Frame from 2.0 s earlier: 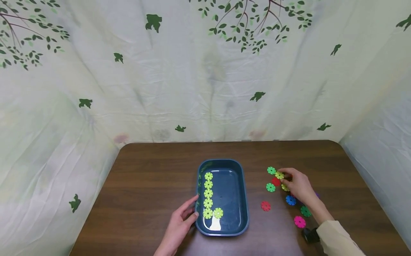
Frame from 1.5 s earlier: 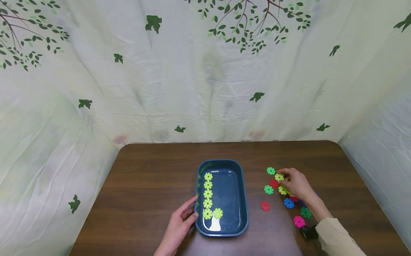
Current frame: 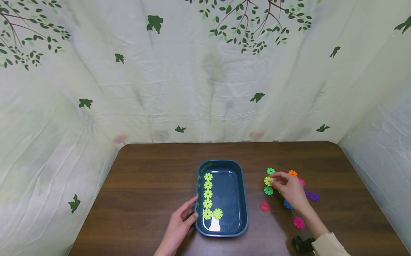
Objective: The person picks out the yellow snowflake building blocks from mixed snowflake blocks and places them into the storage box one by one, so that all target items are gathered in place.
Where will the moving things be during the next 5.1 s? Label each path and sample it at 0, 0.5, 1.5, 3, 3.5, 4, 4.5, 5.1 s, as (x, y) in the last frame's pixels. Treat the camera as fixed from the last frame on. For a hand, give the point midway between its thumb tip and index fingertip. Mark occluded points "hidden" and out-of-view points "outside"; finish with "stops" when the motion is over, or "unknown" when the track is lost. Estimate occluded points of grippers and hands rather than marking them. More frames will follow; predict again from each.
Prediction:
yellow snowflake block: (268, 181) (257, 181) (233, 186) (217, 201) (217, 204) stops
right hand: (263, 179) (252, 178) (228, 184) (210, 199) (209, 201) (209, 194) (214, 187) (234, 186)

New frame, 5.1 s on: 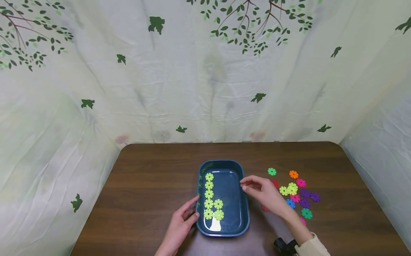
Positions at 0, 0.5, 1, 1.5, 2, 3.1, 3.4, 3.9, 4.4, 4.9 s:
yellow snowflake block: (292, 190) (292, 190) (292, 190) (292, 190) (292, 192) (281, 188) (273, 185) (258, 182) (243, 181) (231, 185)
right hand: (235, 186) (258, 189) (280, 187) (282, 191) (283, 193) (276, 187) (267, 185) (251, 181) (238, 180) (225, 183)

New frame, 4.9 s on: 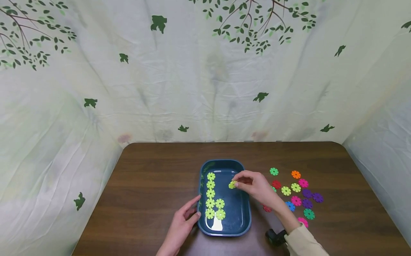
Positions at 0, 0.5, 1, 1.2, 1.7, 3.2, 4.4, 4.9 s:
yellow snowflake block: (232, 185) (221, 189) (219, 190) stops
right hand: (227, 183) (215, 188) (212, 188) (212, 188) (212, 190) (232, 184) (277, 190) (278, 190)

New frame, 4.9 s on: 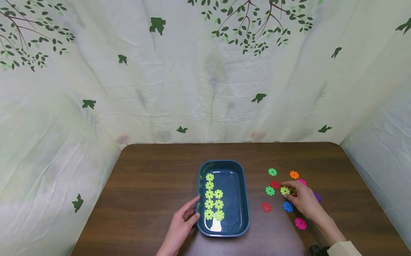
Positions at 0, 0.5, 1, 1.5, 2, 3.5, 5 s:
yellow snowflake block: (285, 191) (286, 192) (281, 189) (264, 181) (246, 176) (219, 180) (218, 185)
right hand: (277, 191) (278, 193) (274, 188) (259, 180) (242, 176) (212, 178) (211, 179)

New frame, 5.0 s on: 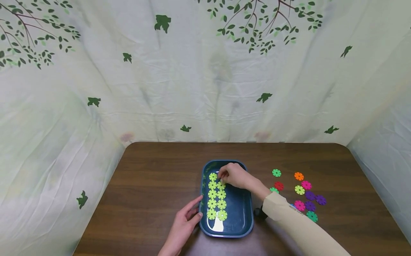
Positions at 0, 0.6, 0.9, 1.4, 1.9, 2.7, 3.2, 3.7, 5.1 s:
yellow snowflake block: (300, 190) (300, 190) (300, 190) (300, 190) (300, 190) (300, 190) (296, 188) (294, 189) (279, 187)
right hand: (214, 179) (222, 181) (231, 182) (254, 186) (273, 189) (292, 188) (291, 189) (288, 190) (274, 186)

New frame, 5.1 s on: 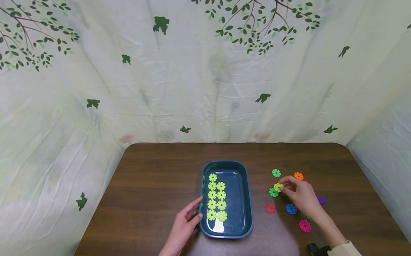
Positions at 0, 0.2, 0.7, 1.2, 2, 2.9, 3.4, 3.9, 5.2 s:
yellow snowflake block: (279, 187) (272, 182) (260, 176) (243, 173) (224, 171) (222, 176) stops
right hand: (274, 186) (267, 182) (255, 175) (240, 173) (219, 170) (216, 174) stops

